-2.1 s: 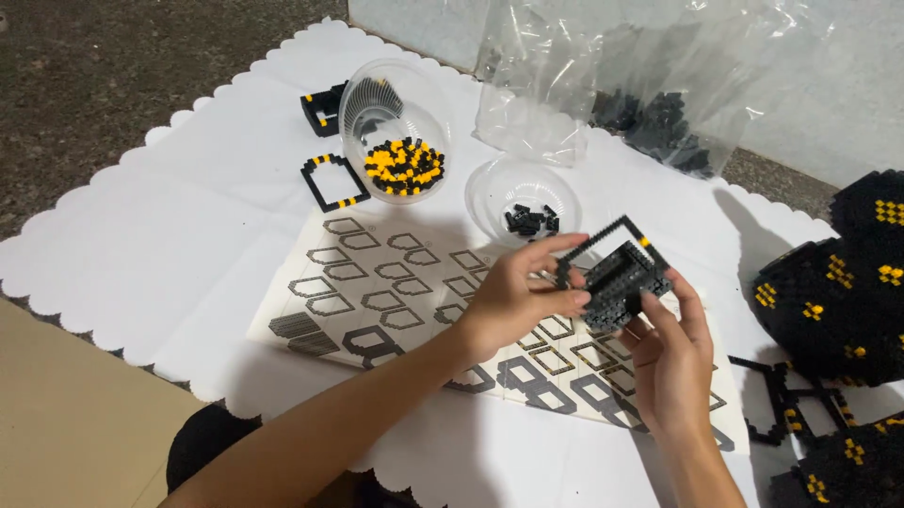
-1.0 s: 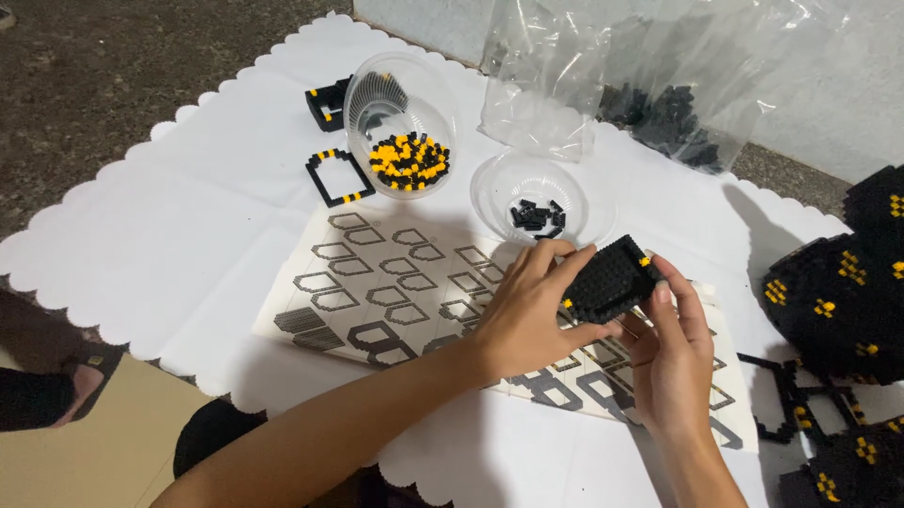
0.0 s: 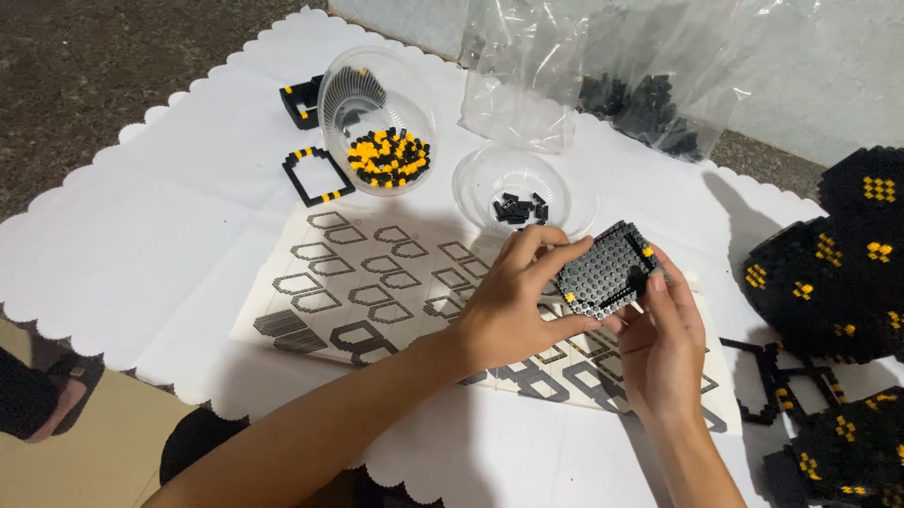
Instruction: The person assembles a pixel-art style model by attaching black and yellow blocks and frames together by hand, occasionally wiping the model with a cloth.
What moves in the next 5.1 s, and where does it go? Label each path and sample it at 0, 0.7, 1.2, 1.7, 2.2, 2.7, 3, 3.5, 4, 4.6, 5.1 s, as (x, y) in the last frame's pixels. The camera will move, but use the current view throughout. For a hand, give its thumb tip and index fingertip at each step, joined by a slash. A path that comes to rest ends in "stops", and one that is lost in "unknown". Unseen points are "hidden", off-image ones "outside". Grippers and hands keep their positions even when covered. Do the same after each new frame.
black block assembly: (606, 272) (609, 269) (614, 273) (601, 281) (607, 294) (573, 303) (573, 300) stops
small white mallet: hidden hidden hidden hidden (546, 286) (565, 268) (563, 265) (560, 269) (556, 271) (554, 309) (554, 324)
left hand: (594, 323)/(586, 238) (577, 315)/(576, 242) (577, 275)/(573, 253) (576, 278)/(571, 263) (524, 292)/(519, 286) (542, 279)/(541, 279) (544, 278)/(544, 272) (546, 298)/(545, 277) (546, 298)/(542, 279) (519, 297)/(513, 317) (540, 319)/(534, 318)
right hand: (654, 279)/(646, 249) (621, 295)/(656, 252) (627, 298)/(656, 256) (631, 293)/(636, 256) (624, 284)/(630, 273) (592, 293)/(607, 274) (546, 327)/(590, 264) (548, 344)/(591, 268) (567, 344)/(591, 271) (570, 340)/(602, 267) (570, 340)/(604, 271)

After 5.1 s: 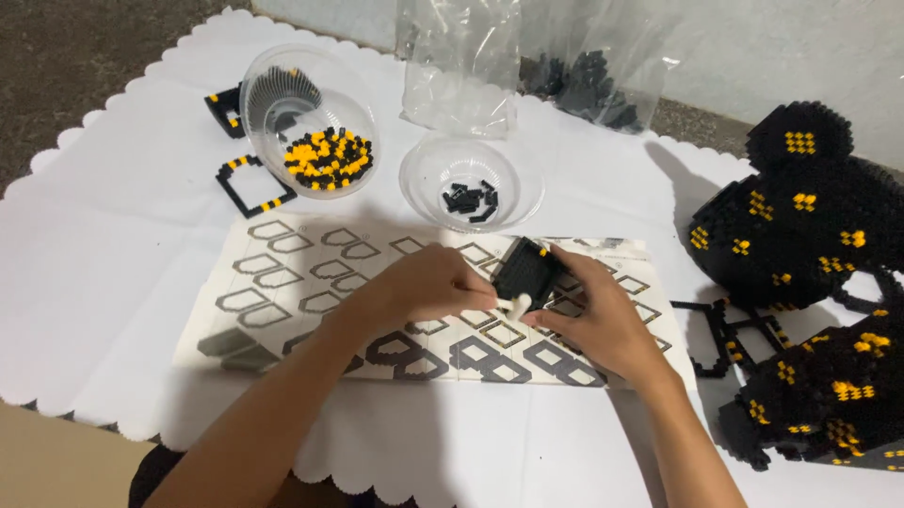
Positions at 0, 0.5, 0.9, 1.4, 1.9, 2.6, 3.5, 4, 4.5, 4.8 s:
small white mallet: (508, 305) (516, 272) (518, 287) (528, 262) (521, 251) (531, 271) (526, 283) (537, 296) (542, 270) (535, 302)
left hand: (493, 302)/(489, 301) (480, 269)/(475, 291) (494, 285)/(497, 287) (500, 266)/(494, 286) (495, 256)/(505, 254) (507, 276)/(496, 289) (508, 283)/(499, 294) (519, 284)/(487, 320) (522, 275)/(528, 273) (517, 303)/(524, 299)
right hand: (524, 318)/(551, 247) (537, 322)/(557, 230) (542, 312)/(539, 264) (539, 310)/(538, 263) (547, 311)/(539, 259) (550, 314)/(544, 263) (559, 309)/(549, 255) (552, 321)/(546, 259) (555, 317)/(552, 259) (553, 314)/(547, 259)

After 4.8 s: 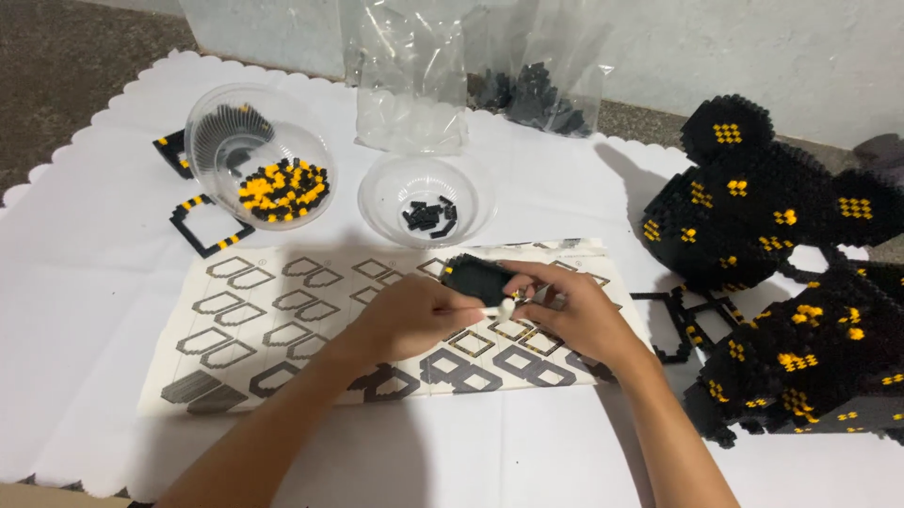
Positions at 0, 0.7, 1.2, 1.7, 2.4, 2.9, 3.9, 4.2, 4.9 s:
black block assembly: (480, 281) (508, 280) (505, 277) (502, 278) (501, 284) (502, 287) (497, 284) stops
small white mallet: (494, 310) (494, 270) (494, 309) (500, 288) (504, 282) (484, 293) (491, 290) (499, 291) (504, 287)
left hand: (476, 313)/(485, 308) (472, 277)/(482, 269) (474, 307)/(478, 311) (476, 288)/(485, 295) (479, 285)/(492, 288) (464, 293)/(475, 286) (465, 287)/(464, 310) (474, 300)/(472, 306) (480, 286)/(484, 294)

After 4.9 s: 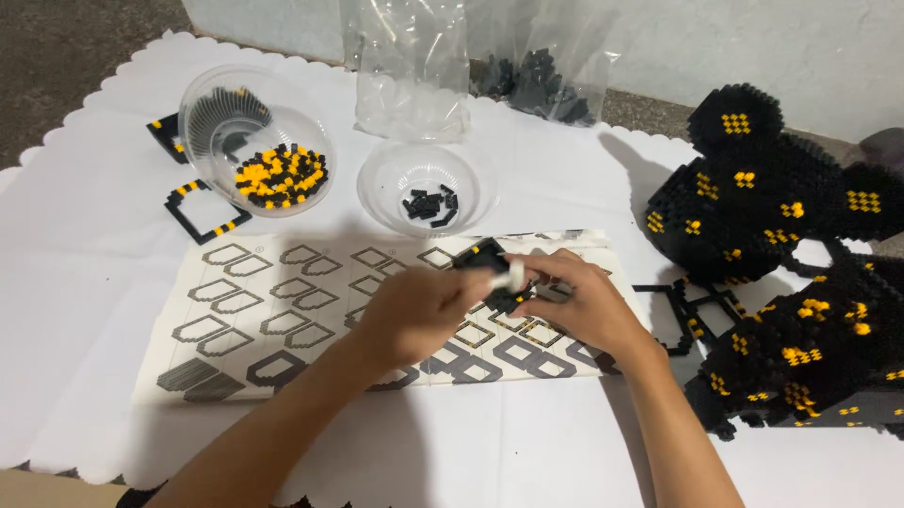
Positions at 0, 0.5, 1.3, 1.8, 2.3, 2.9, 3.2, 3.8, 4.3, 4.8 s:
black block assembly: (494, 275) (497, 271) (500, 268) (495, 275) (507, 254) (488, 245) (487, 230) (486, 254) (484, 260) (498, 245)
small white mallet: (504, 278) (502, 295) (511, 272) (499, 293) (447, 248) hidden hidden hidden hidden (412, 283)
left hand: (480, 277)/(484, 285) (483, 290)/(475, 306) (490, 275)/(509, 266) (479, 295)/(488, 291) (436, 254)/(432, 251) (472, 274)/(466, 238) (466, 263)/(463, 235) (459, 248)/(458, 274) (455, 254)/(447, 266) (356, 178)/(347, 184)
right hand: (514, 316)/(508, 257) (516, 317)/(508, 256) (513, 309)/(507, 245) (505, 323)/(496, 256) (513, 304)/(508, 238) (505, 297)/(492, 248) (514, 270)/(534, 213) (503, 284)/(510, 244) (492, 295)/(492, 253) (512, 273)/(512, 246)

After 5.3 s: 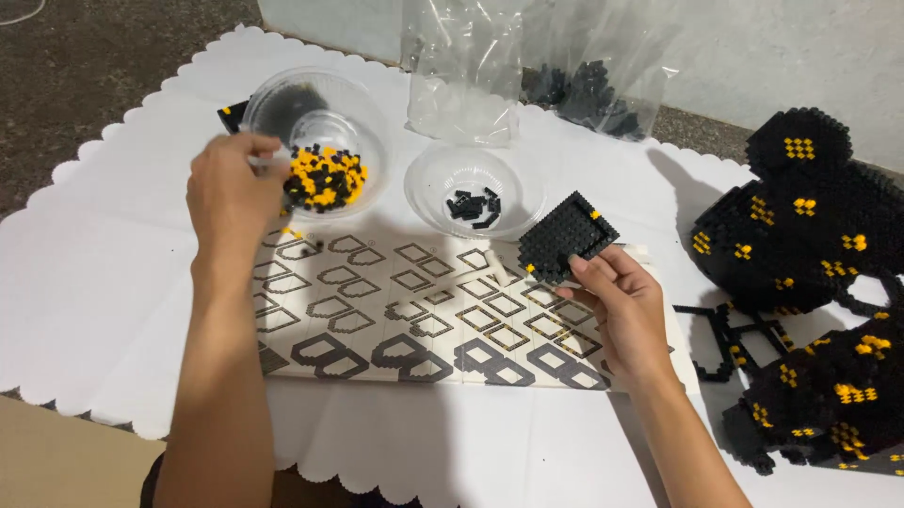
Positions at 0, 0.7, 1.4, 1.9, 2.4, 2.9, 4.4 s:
black block assembly: (566, 240) (570, 238) (570, 241) (571, 240) (573, 237) (557, 254) (521, 273)
black and yellow block frame: (266, 194) (266, 194) (266, 194) (266, 194) (256, 188) (305, 101) (472, 328)
left hand: (283, 170)/(276, 152) (287, 216)/(299, 202) (333, 265)/(342, 249) (259, 204)/(270, 194) (245, 224)/(268, 209) (232, 92)/(252, 106) (495, 293)/(482, 279)
right hand: (577, 264)/(578, 246) (584, 265)/(583, 247) (583, 265)/(583, 247) (581, 264)/(578, 250) (582, 261)/(582, 261) (575, 264)/(568, 259) (539, 277)/(525, 268)

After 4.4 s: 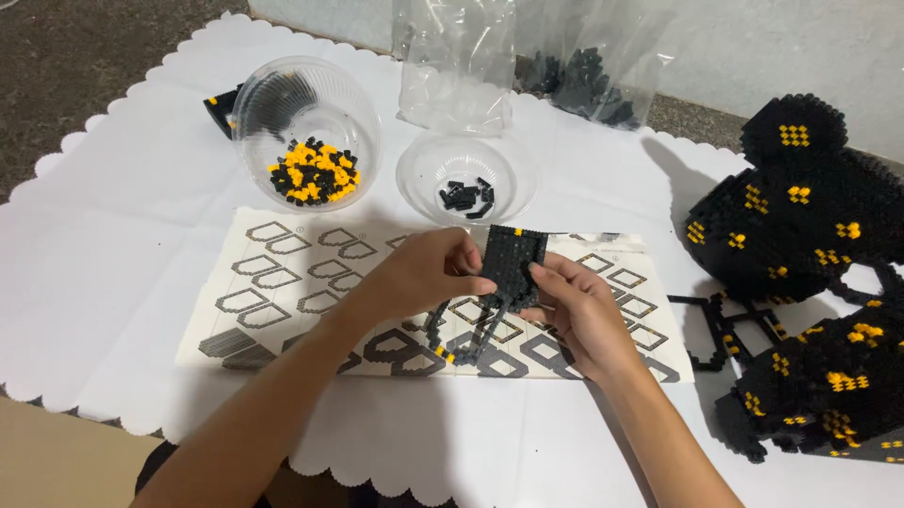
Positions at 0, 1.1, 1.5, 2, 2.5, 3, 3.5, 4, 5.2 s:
black block assembly: (514, 265) (497, 279) (498, 279) (505, 281) (515, 272) (515, 274) (518, 271) (533, 255) (527, 274)
black and yellow block frame: (463, 322) (493, 281) (496, 281) (502, 283) (517, 272) (520, 276) (523, 272) hidden hidden
left hand: (488, 286)/(474, 272) (499, 234)/(497, 227) (499, 233)/(497, 230) (504, 234)/(505, 224) (497, 244)/(501, 222) (501, 243)/(507, 221) (500, 243)/(501, 216) (507, 261)/(518, 221) (523, 285)/(528, 260)
right hand: (533, 270)/(518, 261) (536, 275)/(509, 264) (524, 279)/(505, 269) (524, 279)/(509, 264) (537, 270)/(517, 257) (536, 275)/(513, 254) (539, 278)/(523, 255) (545, 280)/(541, 239) (531, 294)/(541, 256)

